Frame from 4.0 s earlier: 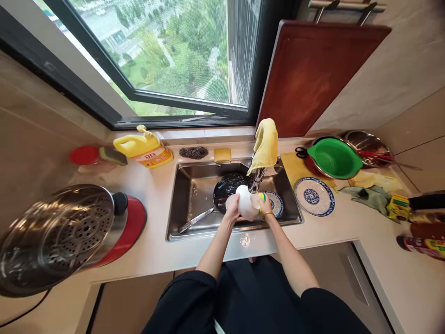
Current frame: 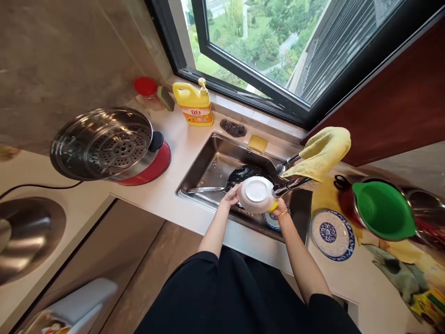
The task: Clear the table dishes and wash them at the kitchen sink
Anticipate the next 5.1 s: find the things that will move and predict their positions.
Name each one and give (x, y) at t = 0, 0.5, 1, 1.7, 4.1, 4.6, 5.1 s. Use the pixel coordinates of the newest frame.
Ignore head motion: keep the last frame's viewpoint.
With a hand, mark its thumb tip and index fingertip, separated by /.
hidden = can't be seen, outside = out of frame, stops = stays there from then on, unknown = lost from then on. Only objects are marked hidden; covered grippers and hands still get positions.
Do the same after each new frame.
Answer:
pink patterned plate: (257, 194) (251, 196) (253, 193) (253, 191) (255, 189) (254, 198) (290, 205)
yellow and green sponge: (273, 205) (270, 203) (268, 182) (262, 193) (283, 223) (283, 223) hidden
left hand: (245, 183)/(248, 187) (247, 196)/(246, 180) (252, 197)/(247, 188) (256, 199)/(248, 191) (244, 194)/(248, 184) (254, 186)/(257, 184) (290, 218)/(287, 215)
right hand: (271, 190)/(267, 192) (261, 190)/(256, 189) (264, 186)/(264, 181) (262, 197)/(259, 193) unknown

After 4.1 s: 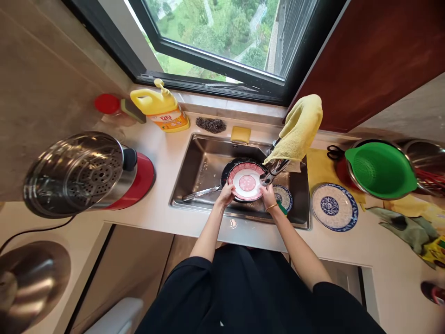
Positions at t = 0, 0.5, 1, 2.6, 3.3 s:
pink patterned plate: (247, 181) (249, 190) (285, 189) (332, 206) (332, 206)
blue and white patterned plate: (281, 199) (281, 199) hidden (292, 192) (285, 185)
yellow and green sponge: (282, 208) (282, 208) hidden (271, 206) (272, 197)
left hand: (236, 189)/(238, 178) (246, 179)/(248, 176) (288, 201)/(286, 198) (276, 201)/(275, 200) (261, 188)/(258, 176)

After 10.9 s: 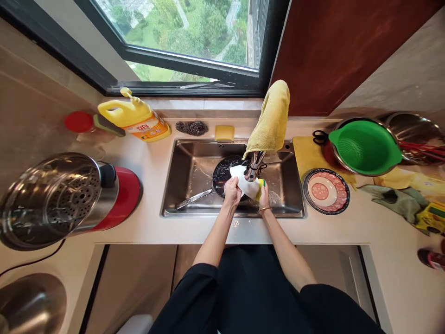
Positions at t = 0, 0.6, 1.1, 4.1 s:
blue and white patterned plate: (245, 181) (246, 179) (250, 183) (233, 182)
left hand: (238, 174)/(242, 173) (240, 175)/(246, 178) (253, 179)/(255, 179) (236, 187)/(234, 186)

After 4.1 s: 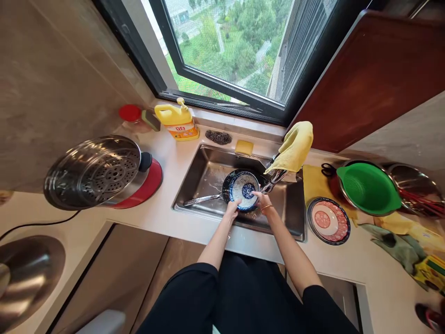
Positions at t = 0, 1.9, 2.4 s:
blue and white patterned plate: (245, 191) (277, 197) (327, 214)
right hand: (253, 189)/(252, 190) (275, 204)/(283, 194) (342, 228)/(340, 230)

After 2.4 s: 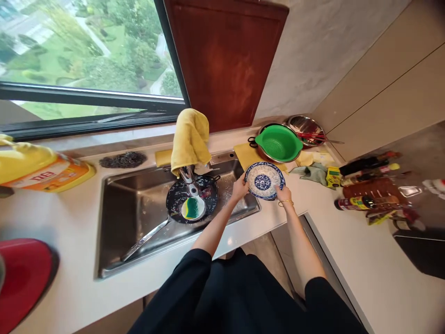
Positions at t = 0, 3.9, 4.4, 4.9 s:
yellow and green sponge: (191, 208) hidden hidden (203, 197)

